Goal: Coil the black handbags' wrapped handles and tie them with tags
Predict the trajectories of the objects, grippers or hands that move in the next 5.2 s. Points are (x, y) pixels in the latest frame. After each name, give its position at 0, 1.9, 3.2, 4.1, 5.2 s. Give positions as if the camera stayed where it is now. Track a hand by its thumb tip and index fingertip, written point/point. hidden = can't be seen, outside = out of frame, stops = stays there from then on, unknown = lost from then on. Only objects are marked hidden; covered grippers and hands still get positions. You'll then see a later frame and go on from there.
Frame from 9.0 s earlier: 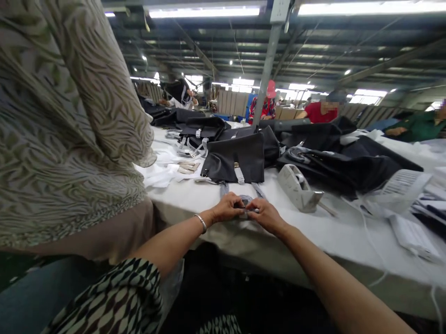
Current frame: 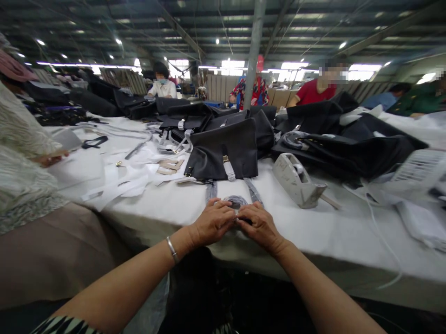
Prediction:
black handbag with wrapped handles: (224, 152) (224, 151) (213, 153) stops
right hand: (237, 220)/(236, 220) (314, 201)/(319, 208) (238, 211)/(238, 220) (236, 217)/(234, 222) (233, 227)/(232, 230)

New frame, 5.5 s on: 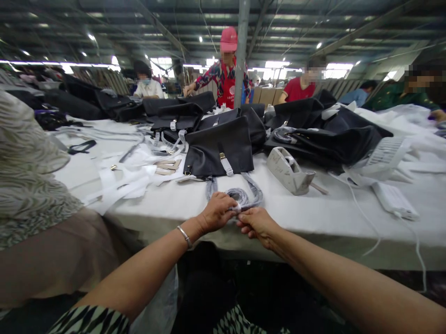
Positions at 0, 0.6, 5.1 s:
left hand: (236, 213)/(237, 208) (232, 194)/(230, 190) (198, 157)/(198, 159)
right hand: (240, 216)/(239, 218) (234, 197)/(239, 198) unknown

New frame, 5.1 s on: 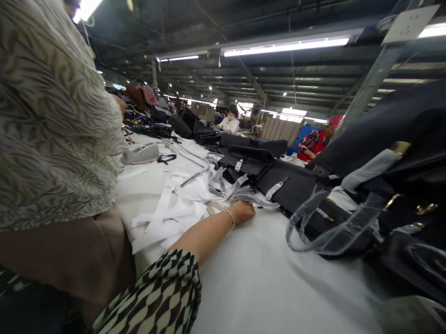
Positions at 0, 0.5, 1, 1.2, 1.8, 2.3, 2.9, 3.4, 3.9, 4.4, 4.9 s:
black handbag with wrapped handles: hidden hidden (316, 237) (313, 235) (323, 247) (333, 255) (334, 261) (328, 258) (327, 256) (321, 249) (331, 222)
left hand: (251, 215)/(251, 217) (244, 206)/(243, 209) (233, 218)/(237, 221) (238, 214)/(240, 216) (243, 274)/(243, 275) outside outside outside outside outside outside

